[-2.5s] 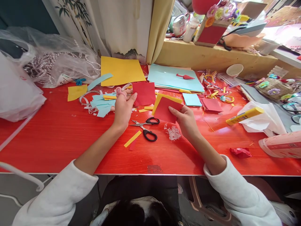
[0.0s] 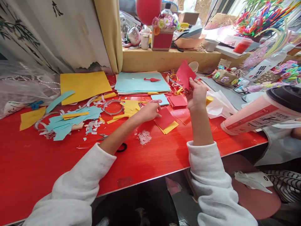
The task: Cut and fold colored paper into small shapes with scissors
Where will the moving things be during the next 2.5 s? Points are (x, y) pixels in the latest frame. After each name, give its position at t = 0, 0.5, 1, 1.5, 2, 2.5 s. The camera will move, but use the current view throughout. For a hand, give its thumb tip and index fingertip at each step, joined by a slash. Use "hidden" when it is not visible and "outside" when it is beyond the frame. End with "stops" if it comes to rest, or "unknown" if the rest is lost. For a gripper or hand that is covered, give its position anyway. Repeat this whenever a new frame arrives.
red paper square: (186, 74) (192, 68) (181, 73) (171, 80) (163, 87) hidden
red paper square: (164, 118) (180, 101) (181, 100) hidden hidden hidden
stack of yellow paper squares: (169, 127) (169, 127) (172, 126) (160, 92) (164, 95) (165, 103)
left hand: (160, 116)/(160, 115) (179, 97)/(182, 94) (169, 131)/(168, 122) (150, 99)/(157, 87) (158, 98)/(159, 93) (159, 107)/(165, 89)
right hand: (190, 78)/(188, 79) (203, 69)/(196, 70) (192, 72)/(186, 74) (165, 89)/(165, 91) (167, 94)/(164, 90) (169, 106)/(168, 98)

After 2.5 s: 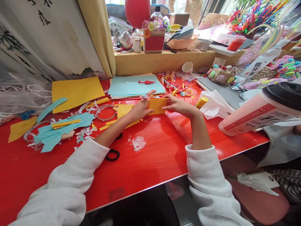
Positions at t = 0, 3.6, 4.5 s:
stack of yellow paper squares: (158, 106) (151, 96) hidden
left hand: (153, 110)/(158, 92) (145, 101)/(149, 88) (123, 114)/(125, 105)
right hand: (163, 109)/(161, 101) (155, 104)/(156, 94) (160, 100)/(159, 92)

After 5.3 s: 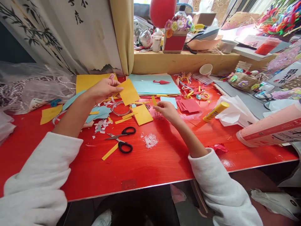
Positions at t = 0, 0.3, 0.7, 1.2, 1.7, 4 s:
yellow paper offcut: (128, 92) (145, 103) (153, 100) (144, 104) (85, 111) (77, 114)
yellow paper rectangle: (142, 115) (142, 115) (142, 115) (142, 115) (142, 115) (133, 106)
left hand: (127, 90)/(124, 90) (143, 98)/(141, 100) (131, 123)/(127, 121) (133, 104)/(129, 106) (86, 111)/(85, 99) (133, 106)/(120, 111)
right hand: (152, 107)/(155, 111) (149, 100)/(145, 109) (154, 104)/(153, 104) (145, 105)/(146, 108) (148, 103)/(147, 104) (136, 108)/(137, 105)

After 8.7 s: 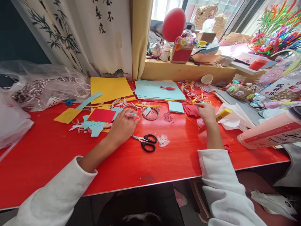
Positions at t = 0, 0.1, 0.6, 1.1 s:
right hand: (197, 106)/(194, 104) (193, 108)/(194, 104) (196, 107)/(192, 104) (190, 108)/(192, 103)

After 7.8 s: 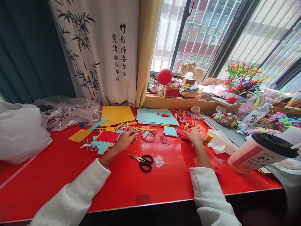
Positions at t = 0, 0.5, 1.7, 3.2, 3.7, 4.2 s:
single light blue paper square: hidden hidden (167, 129) (140, 150) (142, 149) (143, 150)
left hand: (138, 134)/(137, 137) (139, 133)/(137, 139) (137, 134)/(136, 137) (143, 137)/(145, 135) (142, 138)/(146, 138) (145, 137)/(143, 142)
right hand: (184, 132)/(189, 130) (182, 131)/(183, 127) (170, 129)/(168, 127) (145, 138)/(144, 142) stops

